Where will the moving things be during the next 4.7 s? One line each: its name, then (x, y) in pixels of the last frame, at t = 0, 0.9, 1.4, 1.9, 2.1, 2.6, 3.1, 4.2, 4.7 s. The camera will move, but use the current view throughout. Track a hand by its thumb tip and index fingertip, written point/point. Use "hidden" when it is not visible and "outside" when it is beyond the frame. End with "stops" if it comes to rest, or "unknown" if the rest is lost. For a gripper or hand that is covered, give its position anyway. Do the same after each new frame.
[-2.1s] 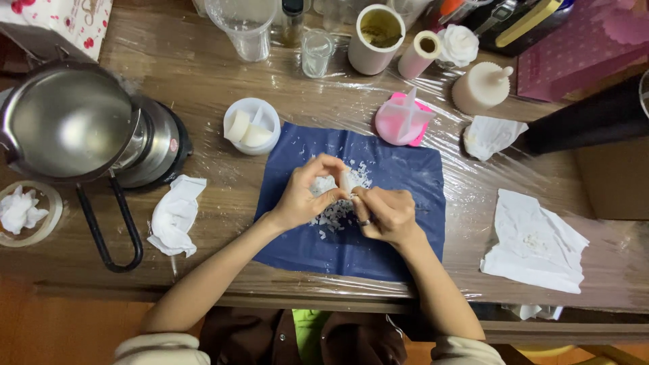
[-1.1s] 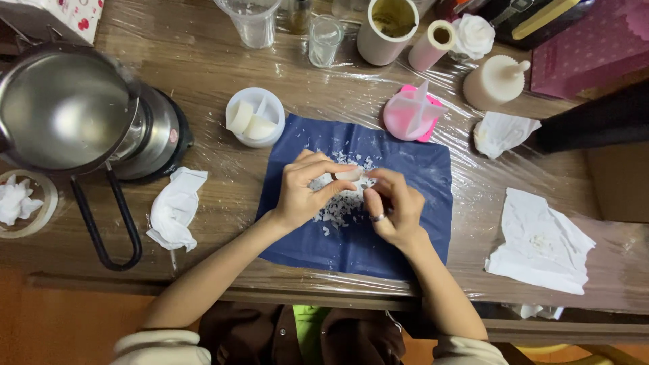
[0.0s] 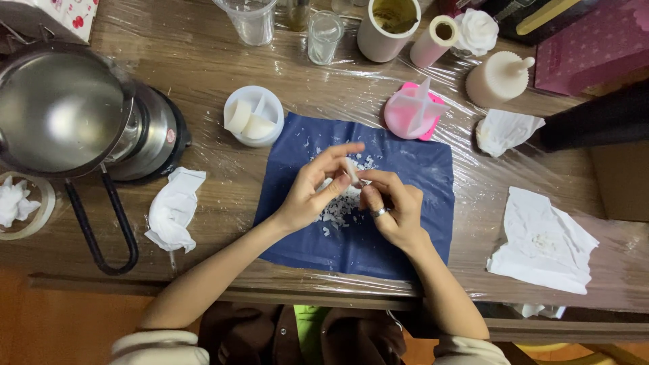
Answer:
small white wax piece: (351, 172) (355, 179) (354, 180) (356, 185) (353, 186) stops
thin metal carving tool: (367, 182) (375, 173) (370, 172) (370, 178) (366, 181) (362, 192) (361, 198) stops
left hand: (351, 174)/(363, 150) (354, 187)/(366, 158) (357, 192)/(368, 164) (357, 195)/(369, 170) (356, 198)/(368, 169) (355, 204)/(363, 179) (348, 202)/(356, 185) stops
right hand: (365, 187)/(357, 174) (378, 178)/(372, 172) (375, 178)/(365, 175) (373, 184)/(368, 180) (369, 187)/(363, 184) (367, 196)/(359, 193) (364, 200)/(355, 199) (366, 198)/(358, 197) (364, 204)/(356, 202)

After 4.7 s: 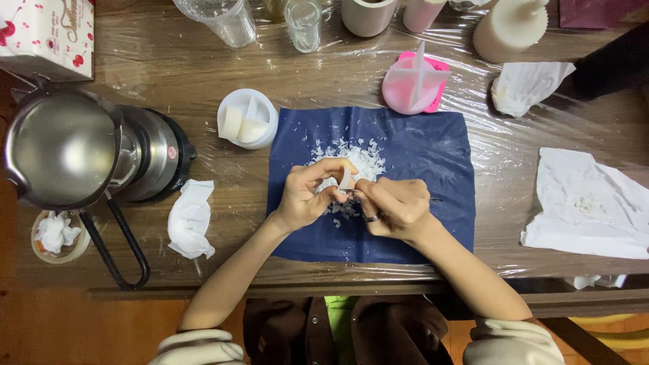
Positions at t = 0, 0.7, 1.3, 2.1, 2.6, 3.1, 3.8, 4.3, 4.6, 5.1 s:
left hand: (347, 196)/(351, 177) (352, 199)/(357, 178) (348, 201)/(352, 185) (354, 204)/(364, 174) (345, 199)/(354, 173) stops

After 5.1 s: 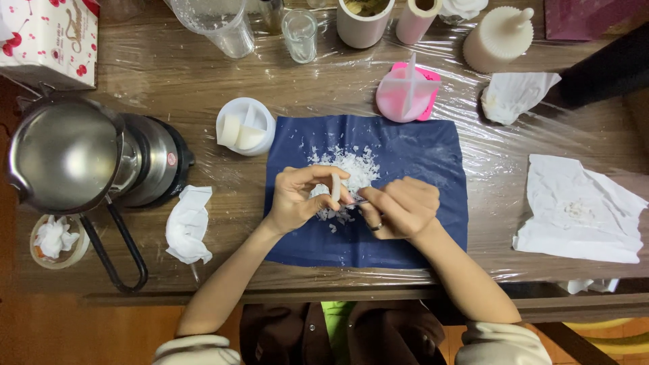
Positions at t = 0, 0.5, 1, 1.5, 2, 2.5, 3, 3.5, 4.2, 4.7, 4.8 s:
thin metal carving tool: (361, 202) (367, 197) (366, 180) (365, 177) (362, 177) (359, 181) stops
left hand: (342, 204)/(348, 178) (345, 199)/(353, 164) (355, 208)/(359, 170) (350, 198)/(359, 167) (348, 197)/(360, 171) (348, 197)/(360, 177) (345, 197)/(357, 178) stops
right hand: (365, 203)/(362, 195) (357, 202)/(377, 199) (369, 183)/(371, 186) (368, 179)/(368, 184) (364, 181)/(365, 190) (361, 184)/(363, 195) (361, 182)/(363, 199) (361, 183)/(364, 201) stops

